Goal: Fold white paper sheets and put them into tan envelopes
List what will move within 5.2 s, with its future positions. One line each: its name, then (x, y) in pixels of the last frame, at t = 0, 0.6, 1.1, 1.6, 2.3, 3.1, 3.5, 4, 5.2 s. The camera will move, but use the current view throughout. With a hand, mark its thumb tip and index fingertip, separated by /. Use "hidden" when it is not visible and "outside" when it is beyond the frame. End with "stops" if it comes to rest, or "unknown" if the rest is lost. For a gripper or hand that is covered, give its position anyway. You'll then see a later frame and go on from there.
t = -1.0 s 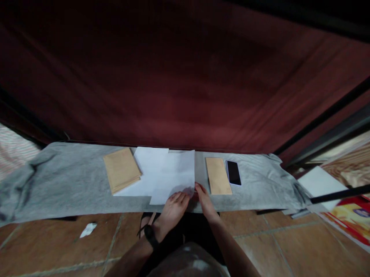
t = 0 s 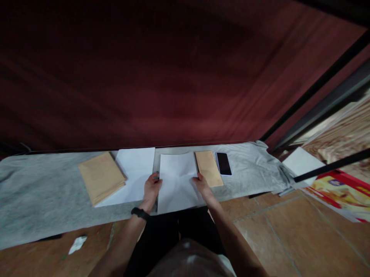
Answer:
left hand: (162, 179)/(158, 175) (177, 184)/(177, 175) (172, 188)/(169, 177) (171, 207)/(181, 194) (177, 196)/(179, 184) (186, 179)/(185, 169) (177, 171)/(174, 163) (177, 165)/(178, 156) (174, 180)/(171, 170)
right hand: (193, 178)/(192, 177) (180, 187)/(179, 177) (183, 186)/(185, 175) (183, 187)/(184, 178) (180, 192)/(181, 181) (183, 193)/(184, 182) (183, 193)/(184, 182) (178, 161)/(177, 156) (180, 160)/(184, 154)

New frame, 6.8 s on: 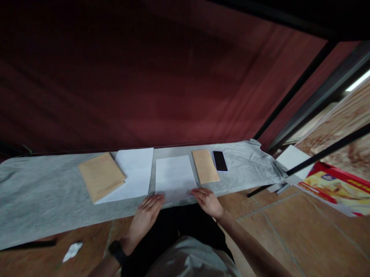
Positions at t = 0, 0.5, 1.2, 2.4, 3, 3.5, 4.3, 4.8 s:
white paper sheet: (176, 178) (172, 179) (175, 169) (175, 174) (175, 174) (176, 178) (173, 175) (174, 172)
left hand: (159, 207)/(166, 200) (161, 190)/(161, 188) (157, 173)/(156, 175) (182, 175)/(183, 167) (169, 194)/(171, 179) (157, 198)/(162, 196) (157, 190)/(158, 191) (156, 177)/(155, 183)
right hand: (196, 197)/(190, 194) (200, 183)/(194, 181) (190, 153)/(191, 142) (189, 198)/(180, 191) (192, 196)/(184, 191) (196, 199)/(187, 192) (192, 187)/(189, 185) (190, 177)/(192, 169)

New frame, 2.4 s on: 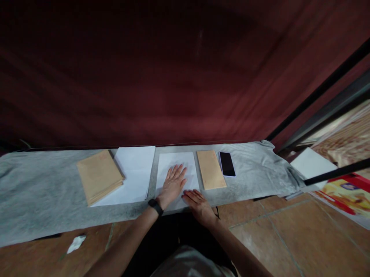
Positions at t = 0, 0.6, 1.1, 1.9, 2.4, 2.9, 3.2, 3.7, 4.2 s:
white paper sheet: (177, 178) (177, 178) (178, 182) (175, 179) (176, 176) (175, 171) stops
left hand: (185, 180)/(186, 170) (169, 200)/(173, 183) (156, 205)/(162, 202) (157, 196)/(158, 197) (156, 181)/(155, 187) (157, 171)/(156, 173) (159, 172)/(157, 174) (159, 172)/(157, 173) (178, 174)/(177, 166)
right hand: (191, 206)/(182, 198) (195, 204)/(186, 198) (200, 207)/(190, 200) (195, 195)/(192, 191) (193, 182)/(197, 173) (190, 173)/(196, 165) (189, 174)/(194, 166) (179, 177)/(183, 167) (182, 178)/(182, 168)

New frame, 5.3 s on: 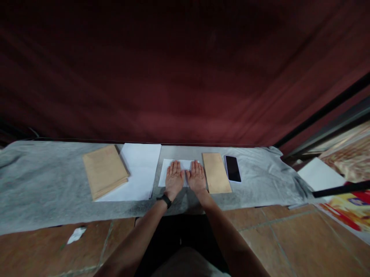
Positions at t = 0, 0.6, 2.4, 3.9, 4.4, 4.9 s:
left hand: (182, 172)/(179, 164) (175, 169)/(171, 160) (179, 183)/(174, 173) (176, 179)/(175, 169) (174, 179)/(171, 169) (191, 178)/(193, 170)
right hand: (189, 172)/(194, 163) (188, 172)/(194, 163) (198, 172)/(197, 168) (189, 196)/(188, 185) (191, 195)/(186, 185) (191, 195)/(186, 186)

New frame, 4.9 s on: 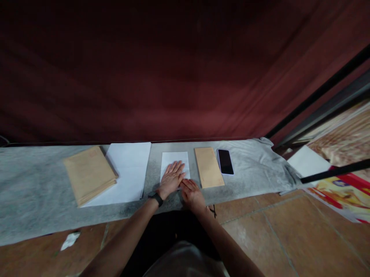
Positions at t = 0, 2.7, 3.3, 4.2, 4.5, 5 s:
left hand: (184, 175)/(186, 166) (159, 183)/(156, 176) (179, 177)/(177, 168) (169, 172)/(165, 163) (163, 176)/(159, 167) (160, 178)/(160, 175)
right hand: (183, 191)/(178, 183) (182, 179)/(178, 174) (175, 178)/(174, 166) (174, 175)/(175, 165) (180, 175)/(183, 165) (180, 176)/(185, 166)

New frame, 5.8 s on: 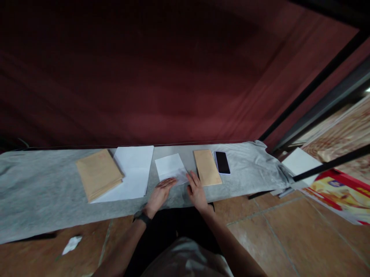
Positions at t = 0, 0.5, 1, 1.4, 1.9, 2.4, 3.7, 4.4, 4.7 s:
left hand: (170, 188)/(179, 182) (167, 192)/(179, 188) (181, 178)/(184, 171) (175, 165)/(176, 158) (172, 197)/(177, 185) (164, 194)/(173, 186) (161, 188)/(169, 183) (164, 175)/(164, 171) (165, 174)/(162, 167)
right hand: (190, 187)/(187, 175) (186, 191)/(180, 185) (186, 193)/(180, 183) (186, 192)/(180, 183) (186, 192)/(180, 184) (187, 191)/(180, 185) (190, 183)/(184, 177) (189, 174)/(188, 175) (188, 173)/(189, 168)

